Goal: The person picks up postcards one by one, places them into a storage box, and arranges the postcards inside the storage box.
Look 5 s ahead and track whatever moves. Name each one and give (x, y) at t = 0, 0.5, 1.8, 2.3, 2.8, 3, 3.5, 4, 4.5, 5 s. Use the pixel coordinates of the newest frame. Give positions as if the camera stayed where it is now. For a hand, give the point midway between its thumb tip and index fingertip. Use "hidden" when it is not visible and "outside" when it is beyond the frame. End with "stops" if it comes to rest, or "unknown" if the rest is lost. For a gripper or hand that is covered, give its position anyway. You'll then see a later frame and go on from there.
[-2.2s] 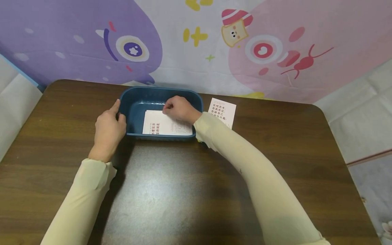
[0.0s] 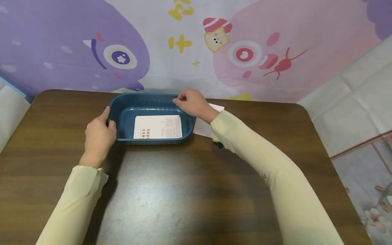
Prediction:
white postcard with four lines of red text: (206, 124) (206, 124) (206, 124) (206, 124) (206, 124) (208, 120) (211, 119) (213, 120) (214, 120) (222, 117)
right hand: (175, 105) (188, 101) (219, 107) (219, 114) (216, 116) (215, 116) (216, 115) (217, 112) (218, 107) (214, 102)

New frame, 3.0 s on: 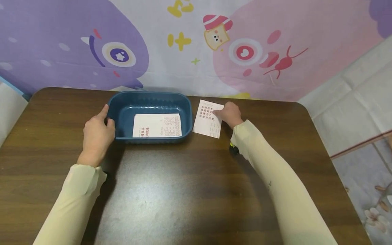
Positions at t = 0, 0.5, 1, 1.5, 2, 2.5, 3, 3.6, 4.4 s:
white postcard with four lines of red text: (208, 119) (210, 119) (213, 119) (214, 119) (219, 115) (213, 113) (207, 111) (198, 111) (194, 111)
right hand: (215, 114) (216, 114) (217, 111) (218, 106) (214, 100) (204, 97) (195, 96) (185, 97) (181, 98)

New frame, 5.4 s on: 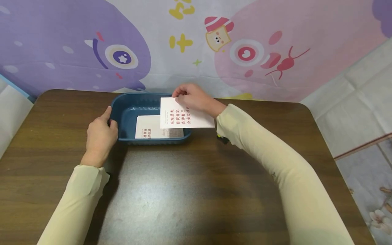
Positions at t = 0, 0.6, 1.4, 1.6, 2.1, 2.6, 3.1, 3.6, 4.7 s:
white postcard with four lines of red text: (187, 113) (183, 113) (177, 114) (176, 115) (172, 116) (167, 117) (162, 117) (157, 118) (158, 126)
right hand: (174, 99) (170, 100) (165, 100) (164, 101) (161, 102) (156, 103) (151, 102) (147, 104) (148, 114)

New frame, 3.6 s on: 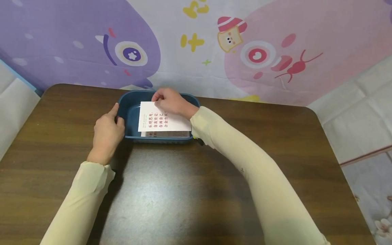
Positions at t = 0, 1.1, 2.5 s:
white postcard with four lines of red text: (164, 117) (165, 125) (165, 127)
right hand: (155, 102) (155, 113) (160, 118)

